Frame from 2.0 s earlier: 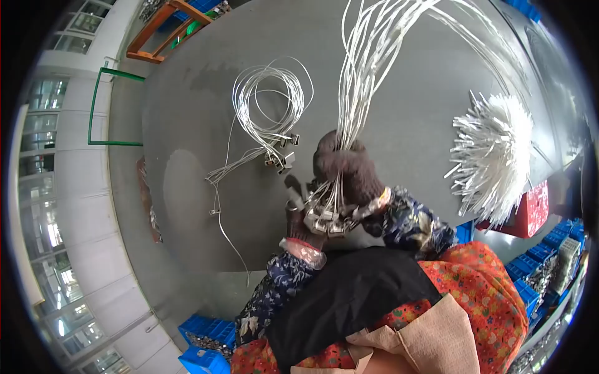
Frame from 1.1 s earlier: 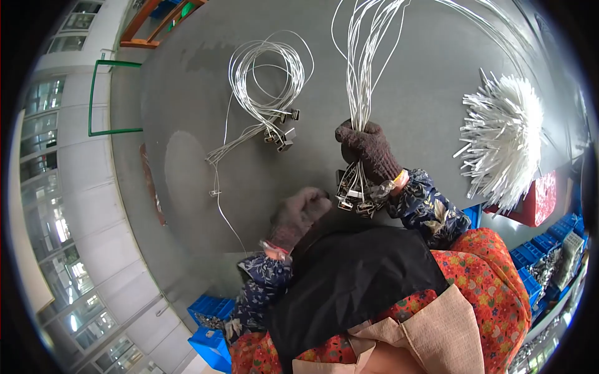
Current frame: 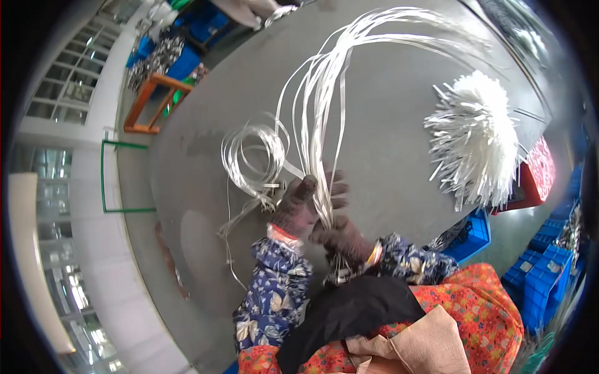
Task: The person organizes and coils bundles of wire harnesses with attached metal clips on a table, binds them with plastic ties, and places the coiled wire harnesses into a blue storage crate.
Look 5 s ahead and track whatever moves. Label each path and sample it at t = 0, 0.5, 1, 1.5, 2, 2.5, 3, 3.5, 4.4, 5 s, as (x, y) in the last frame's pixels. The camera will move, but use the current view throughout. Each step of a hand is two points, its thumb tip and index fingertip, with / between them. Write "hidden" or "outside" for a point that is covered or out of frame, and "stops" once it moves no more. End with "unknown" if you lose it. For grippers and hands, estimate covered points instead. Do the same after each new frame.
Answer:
thick wire harness bundle with metal clips: (315, 150) (327, 126) (288, 246) (136, 313) (263, 271) (346, 222) (325, 216) (326, 213) (447, 282) (373, 173)
left hand: (310, 182)/(324, 173) (336, 205)/(330, 194) (287, 337)/(294, 330) (178, 355)/(199, 353) (255, 274)/(284, 295) (324, 243)/(347, 261) (303, 232)/(327, 243) (304, 226)/(328, 231) outside/(363, 368) (359, 287)/(351, 259)
right hand: (313, 235)/(317, 236) (327, 212)/(283, 215) unknown

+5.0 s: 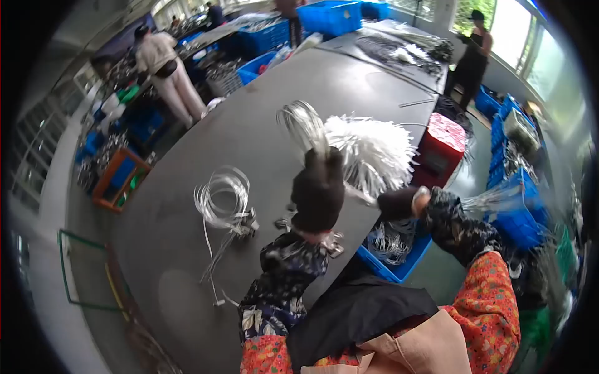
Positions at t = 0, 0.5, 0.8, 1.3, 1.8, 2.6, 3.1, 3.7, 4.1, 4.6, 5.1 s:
thick wire harness bundle with metal clips: (314, 136) (276, 197) (277, 214) (272, 207) (323, 231) (339, 193) (312, 170) (294, 190) (298, 205) (290, 158) (294, 169)
bunch of white plastic ties: (370, 151) (370, 151) (370, 151) (370, 151) (370, 151) (370, 151) (368, 147) (259, 134) (267, 148) (276, 147) (279, 148)
left hand: (333, 157)/(322, 158) (295, 205)/(295, 205) (267, 206)/(290, 204) (293, 214)/(294, 219) (328, 255)/(313, 255) (325, 114)/(325, 123) (310, 142)/(310, 145) (273, 156)/(278, 158) (290, 168)/(291, 173) (294, 167)/(296, 172) (295, 172)/(298, 181)
right hand: (386, 219)/(388, 213) (305, 214)/(298, 214) (267, 207)/(258, 208) (280, 155)/(276, 140) (300, 137)/(303, 145) (302, 180)/(299, 174) (309, 126)/(311, 121) (281, 130)/(282, 136) (312, 130)/(315, 134) (304, 102)/(303, 101) (383, 70)/(380, 68)

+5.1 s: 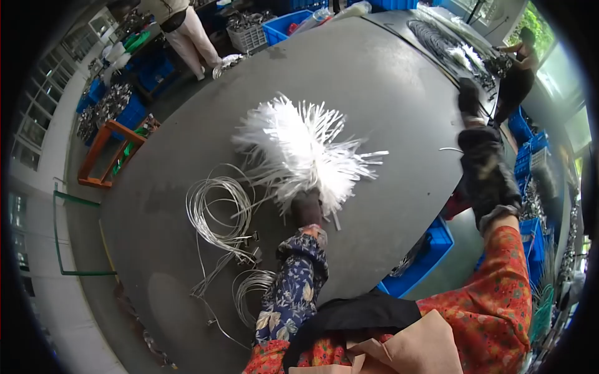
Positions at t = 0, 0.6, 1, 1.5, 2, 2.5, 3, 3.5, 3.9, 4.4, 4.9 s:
thick wire harness bundle with metal clips: (315, 182) (336, 257) (327, 252) (312, 245) (347, 175) (354, 205) (389, 219) (385, 222) (386, 233) (362, 231) (358, 264)
bunch of white plastic ties: (301, 151) (312, 156) (312, 156) (336, 163) (330, 166) (322, 166) stops
single white plastic tie: hidden hidden hidden hidden (348, 249) (422, 201) (391, 233) (362, 251) (359, 217) (387, 217) (359, 241)
left hand: (317, 188)/(318, 199) (325, 202)/(335, 197) (318, 195)/(320, 193) (314, 191)/(313, 191) (357, 190)/(349, 175) (361, 218)/(359, 209) (383, 237)/(383, 227) (376, 231)/(376, 231) (376, 219)/(380, 230) (346, 215)/(357, 222) (364, 235)/(364, 235)
right hand: (454, 82)/(449, 77) (402, 150)/(399, 156) (369, 184)/(366, 165) (390, 182)/(390, 181) (350, 289)/(344, 285) (436, 208)/(432, 204) (398, 243)/(393, 241) (395, 280)/(376, 267) (377, 214)/(369, 211) (375, 230)/(373, 235) (369, 239)/(368, 232)

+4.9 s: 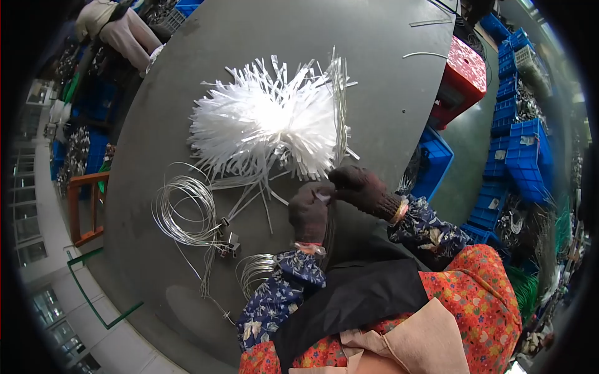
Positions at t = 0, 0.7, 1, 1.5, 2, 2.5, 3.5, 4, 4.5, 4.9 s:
thick wire harness bundle with metal clips: (331, 224) (350, 233) (348, 239) (345, 234) (341, 236) (346, 238) (346, 231) (346, 220) (308, 301) (303, 320)
single white plastic tie: (325, 196) (370, 188) (352, 212) (355, 193) (340, 184) (350, 177) (356, 172) (349, 178) (292, 198) (220, 278)
left hand: (329, 187)/(330, 188) (357, 202)/(352, 193) (360, 209)/(358, 196) (347, 185)/(346, 180) (305, 173)/(316, 173) (348, 204)/(345, 187) (347, 178)/(347, 170) (334, 169)/(335, 168) (277, 325)/(248, 327) (318, 304)/(291, 303)
right hand: (335, 192)/(334, 182) (363, 200)/(362, 194) (350, 196)/(347, 188) (359, 182)/(358, 177) (349, 190)/(348, 188) (349, 194)/(349, 186) (351, 174)/(353, 169) (356, 180)/(356, 180) (300, 209)/(300, 209) (215, 283)/(221, 275)

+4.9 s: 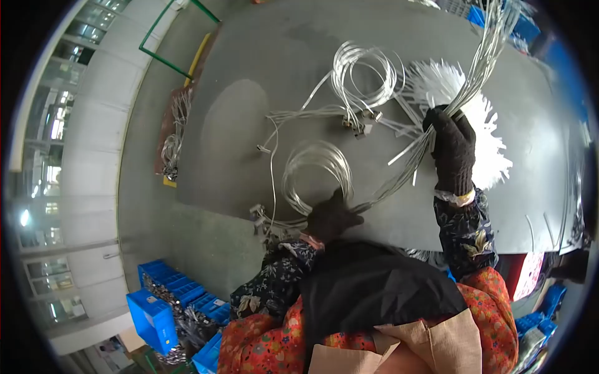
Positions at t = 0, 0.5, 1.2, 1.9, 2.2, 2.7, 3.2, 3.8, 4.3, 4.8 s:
thick wire harness bundle with metal clips: (365, 206) (313, 193) (140, 103) (185, 124) (194, 97) (300, 37) (332, 65) (339, 81) (213, 4) (249, 123)
single white plastic tie: (440, 114) (330, 66) hidden hidden hidden hidden hidden hidden hidden (277, 58)
single loose wire: (272, 178) (259, 169) (240, 156) (276, 129) (285, 130) (303, 134) (328, 140) (337, 138) (342, 136) (343, 136)
left hand: (360, 220)/(340, 197) (316, 235)/(307, 232) (60, 182)/(79, 177) (123, 127)/(133, 117) (139, 99)/(140, 97) (253, 11)/(274, 15) (285, 24)/(298, 30) (298, 36)/(310, 41) outside (248, 128)/(243, 132)
right hand: (443, 111)/(432, 115) (340, 56)/(316, 67) (256, 128)/(259, 120) (269, 203)/(262, 202) (296, 183)/(289, 183) (315, 166)/(330, 150) (350, 176)/(344, 179) (331, 187)/(334, 195) (346, 190)/(353, 194) (341, 192)/(349, 197)

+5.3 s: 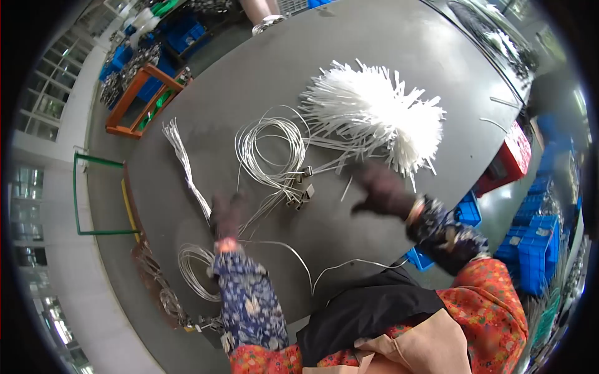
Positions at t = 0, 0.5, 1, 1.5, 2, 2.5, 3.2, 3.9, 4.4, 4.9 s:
thin wire harness bundle with metal clips: (272, 155) (296, 127) (327, 120) (420, 50) (473, 139) (531, 153) (557, 98) (555, 127) (551, 86) (202, 180)
bunch of white plastic ties: (376, 114) (420, 81) (495, 139) stops
left hand: (241, 193)/(219, 193) (286, 146)/(280, 142) (300, 147)/(296, 138) (310, 138)/(281, 124) (312, 150)/(301, 139) (286, 130)/(204, 77) (371, 213)/(351, 214) (236, 248)/(237, 232) (163, 246)/(157, 244) (268, 296)/(263, 286)
right hand: (355, 210)/(348, 174) (442, 97)/(446, 74) (345, 120)/(331, 98) (470, 52)/(450, 34) (522, 133)/(513, 129) (554, 144)/(543, 109) (532, 62)/(538, 57) (555, 121)/(556, 118) (536, 81)/(538, 78) unknown

